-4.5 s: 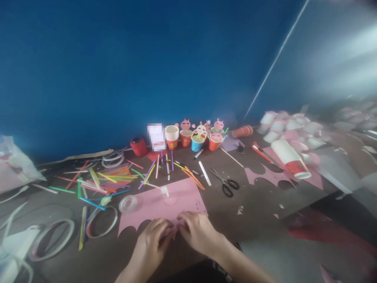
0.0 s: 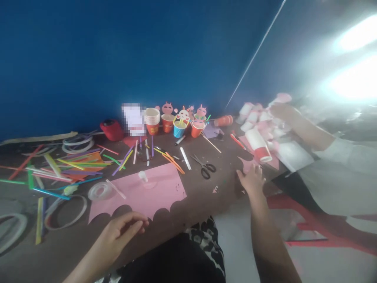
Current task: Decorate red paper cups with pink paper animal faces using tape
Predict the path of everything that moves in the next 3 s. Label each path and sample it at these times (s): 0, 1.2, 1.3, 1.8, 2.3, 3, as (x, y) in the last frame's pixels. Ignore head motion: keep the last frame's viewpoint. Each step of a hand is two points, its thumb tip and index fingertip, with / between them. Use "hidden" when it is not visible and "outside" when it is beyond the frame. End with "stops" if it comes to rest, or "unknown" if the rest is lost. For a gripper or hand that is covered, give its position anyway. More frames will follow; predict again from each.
pink paper scrap with scalloped cutouts: (249, 165) (181, 205) (178, 204) (177, 214) (175, 216) (179, 206)
small pink paper cutout: hidden (164, 205) (164, 204) (160, 208) (154, 210) (148, 212)
left hand: (145, 222)/(148, 224) (167, 203)/(169, 186) (164, 204)/(169, 186) (160, 225)/(168, 193) (160, 209)/(166, 204) (157, 196)/(163, 193)
right hand: (240, 169)/(255, 164) (178, 200)/(178, 180) (178, 201)/(174, 183) (176, 205)/(172, 209) (171, 206)/(169, 206) (177, 196)/(178, 197)

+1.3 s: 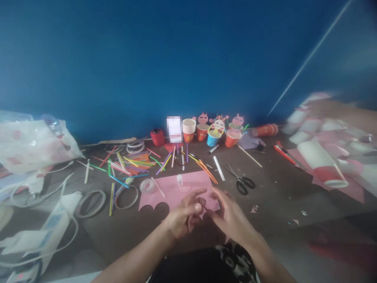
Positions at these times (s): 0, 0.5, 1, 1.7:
pink paper scrap with scalloped cutouts: (214, 210) (214, 220) (211, 221) (216, 213)
small pink paper cutout: (201, 207) (198, 209) (192, 210) (185, 211)
left hand: (202, 206)/(206, 191) (200, 225)/(205, 197) (196, 211)/(201, 208) (194, 197)/(198, 196)
right hand: (213, 208)/(210, 189) (212, 211)/(207, 214) (207, 211)/(204, 210) (213, 202)/(213, 203)

